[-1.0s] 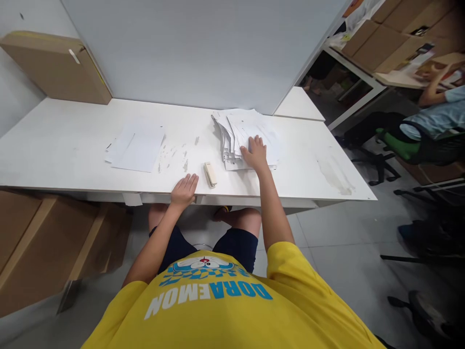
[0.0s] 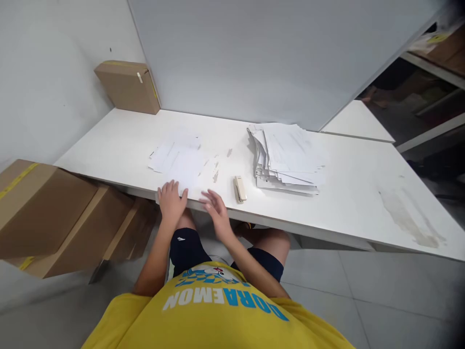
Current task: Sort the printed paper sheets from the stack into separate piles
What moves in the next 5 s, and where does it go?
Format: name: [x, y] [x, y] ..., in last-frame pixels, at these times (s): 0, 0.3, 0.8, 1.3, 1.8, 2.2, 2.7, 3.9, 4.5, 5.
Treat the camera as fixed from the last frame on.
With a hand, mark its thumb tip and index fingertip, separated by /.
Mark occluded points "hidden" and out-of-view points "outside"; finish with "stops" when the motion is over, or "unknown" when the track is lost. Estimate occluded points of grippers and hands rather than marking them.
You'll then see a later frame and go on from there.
white paper sheets with thin line: [182, 172] [194, 186] [195, 200] [195, 215] [208, 219] [210, 226] [227, 232] [275, 224] [272, 212] [272, 211]
left hand: [185, 190]/[180, 184] [176, 181]/[174, 172] [177, 203]/[182, 201] [178, 212]/[174, 219] [187, 208]/[191, 218] [196, 221]/[199, 215] [208, 224]/[216, 214] [239, 205]/[231, 187] [246, 210]/[251, 189] [244, 204]/[252, 191]
right hand: [205, 207]/[207, 194] [201, 208]/[198, 210] [202, 209]/[203, 205] [209, 219]/[210, 213] [221, 228]/[218, 220] [227, 230]/[222, 221] [238, 236]/[231, 227] [272, 232]/[275, 221] [269, 221]/[271, 213] [267, 219]/[267, 214]

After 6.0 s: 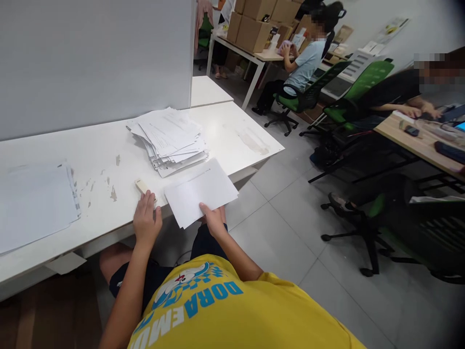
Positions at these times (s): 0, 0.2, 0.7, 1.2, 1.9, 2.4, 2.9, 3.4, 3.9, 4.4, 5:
white paper sheets with thin line: [201, 192] [204, 176] [173, 119] [160, 130] [166, 136] stops
printed form sheets: hidden hidden hidden hidden hidden [58, 228] [79, 221] [97, 217] [109, 230] [5, 250] [118, 236]
right hand: [200, 203]/[201, 198] [203, 189]/[205, 183] [196, 136]/[190, 122] [163, 147]/[169, 138] [154, 207]/[148, 198] [158, 213]/[150, 202] [158, 211]/[149, 200] [159, 212]/[150, 200] [158, 211]/[150, 200] [155, 213]/[146, 202] [140, 221]/[133, 211]

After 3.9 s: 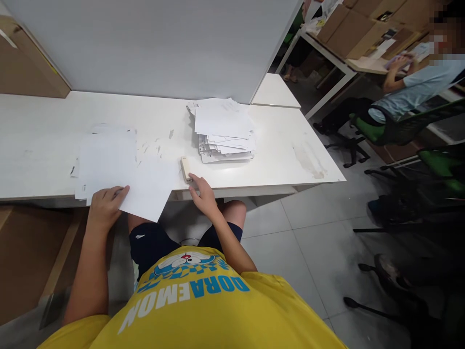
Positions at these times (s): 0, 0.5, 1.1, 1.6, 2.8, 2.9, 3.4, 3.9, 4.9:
printed form sheets: [145, 186] [86, 169] [156, 194] [149, 193] [133, 180] [134, 183] [188, 208] [216, 193] [221, 184]
left hand: [122, 199]/[127, 188] [70, 185]/[59, 178] [126, 186]/[140, 178] [115, 207]/[125, 202] [109, 195]/[101, 186] [106, 194]/[101, 187] [159, 208]/[163, 203] [182, 193]/[182, 197] [185, 182]/[194, 171]
right hand: [191, 187]/[187, 175] [190, 187]/[186, 174] [178, 189]/[172, 178] [172, 185]/[175, 168] [163, 178]/[163, 175] [164, 178]/[165, 177] [212, 204]/[209, 205] [238, 190]/[235, 186] [245, 179]/[240, 177]

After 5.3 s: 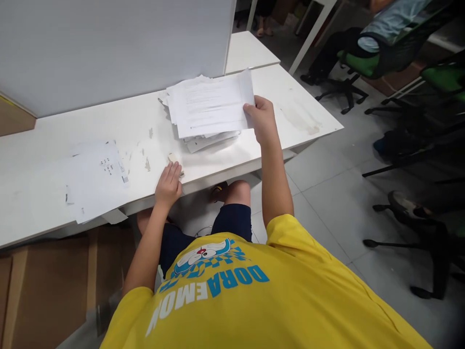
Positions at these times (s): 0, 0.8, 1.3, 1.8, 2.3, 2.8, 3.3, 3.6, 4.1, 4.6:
printed form sheets: [214, 106] [198, 106] stops
white sheets with handwritten notes: [97, 180] [100, 183] [112, 203] [144, 201] [160, 201] [161, 202] [165, 205] [159, 208] [162, 199] [162, 213]
left hand: [177, 181]/[182, 165] [131, 210]/[112, 198] [127, 233]/[131, 231] [133, 232]/[113, 225] [145, 220]/[148, 214] [139, 224]/[145, 216] [154, 224]/[152, 214] [138, 224]/[140, 221] [74, 222]/[43, 223] [147, 224]/[141, 216]
right hand: [245, 103]/[238, 106] [208, 110]/[207, 97] [139, 214]/[143, 213] [155, 198]/[163, 194] [175, 195]/[180, 198] [178, 201]/[181, 200] [180, 204]/[182, 202] [177, 206]/[179, 207] [176, 202]/[179, 200] [175, 211]/[174, 211]

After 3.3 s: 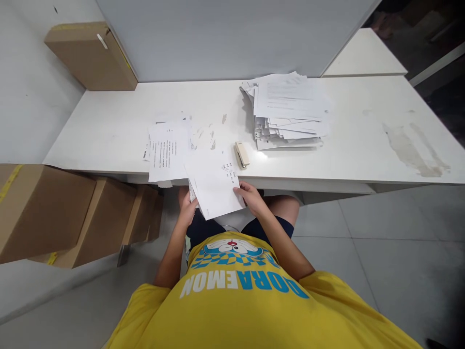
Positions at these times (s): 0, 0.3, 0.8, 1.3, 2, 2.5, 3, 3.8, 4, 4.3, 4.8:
white sheets with handwritten notes: [215, 183] [211, 184] [218, 177] [212, 190] [236, 207] [237, 204] [255, 200] [277, 178] [276, 178] [276, 176] [274, 172]
left hand: [202, 196]/[200, 187] [191, 190]/[191, 188] [147, 168]/[129, 160] [199, 194]/[192, 184] [224, 198]/[232, 187] [205, 191]/[214, 189] [231, 186]/[224, 175] [242, 177]/[234, 161] [241, 176]/[235, 162] [239, 173]/[237, 161] [241, 163]/[250, 158]
right hand: [233, 188]/[233, 186] [230, 188]/[229, 190] [233, 184]/[233, 183] [228, 193]/[223, 192] [279, 178]/[259, 185] [258, 205]/[254, 200] [278, 200]/[274, 195] [300, 178]/[297, 178] [300, 179]/[297, 179] [300, 177]/[297, 178] [299, 173]/[297, 175]

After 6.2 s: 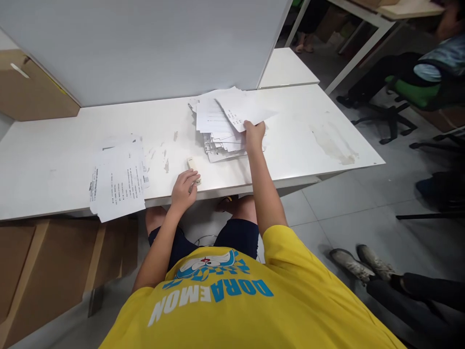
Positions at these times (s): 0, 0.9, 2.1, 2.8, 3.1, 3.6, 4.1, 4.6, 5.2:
white sheets with handwritten notes: [243, 108] [237, 116] stops
sheet with short printed text lines: [121, 185] [122, 185] [168, 193] [182, 190] [185, 193] [185, 196] [187, 197] [186, 205] [178, 204]
sheet with dense printed text: hidden hidden [119, 187] [122, 180] [124, 185] [122, 188] [145, 198] [180, 204] [172, 202]
printed text sheet: hidden hidden hidden hidden hidden hidden [110, 190] [110, 190] [120, 183]
left hand: [195, 183]/[201, 177] [149, 207]/[142, 187] [134, 216]/[132, 198] [132, 206]/[132, 196] [135, 213]/[136, 202] [130, 218]/[137, 210] [125, 233]/[135, 223] [143, 225]/[154, 220] [134, 205]/[131, 192]
right hand: [240, 116]/[242, 112] [237, 168]/[232, 162] [169, 203]/[170, 196] [183, 201]/[184, 197] [185, 204]/[186, 199] [185, 208]/[185, 203] [182, 211]/[182, 207] [189, 223]/[182, 216] [181, 218]/[176, 209]

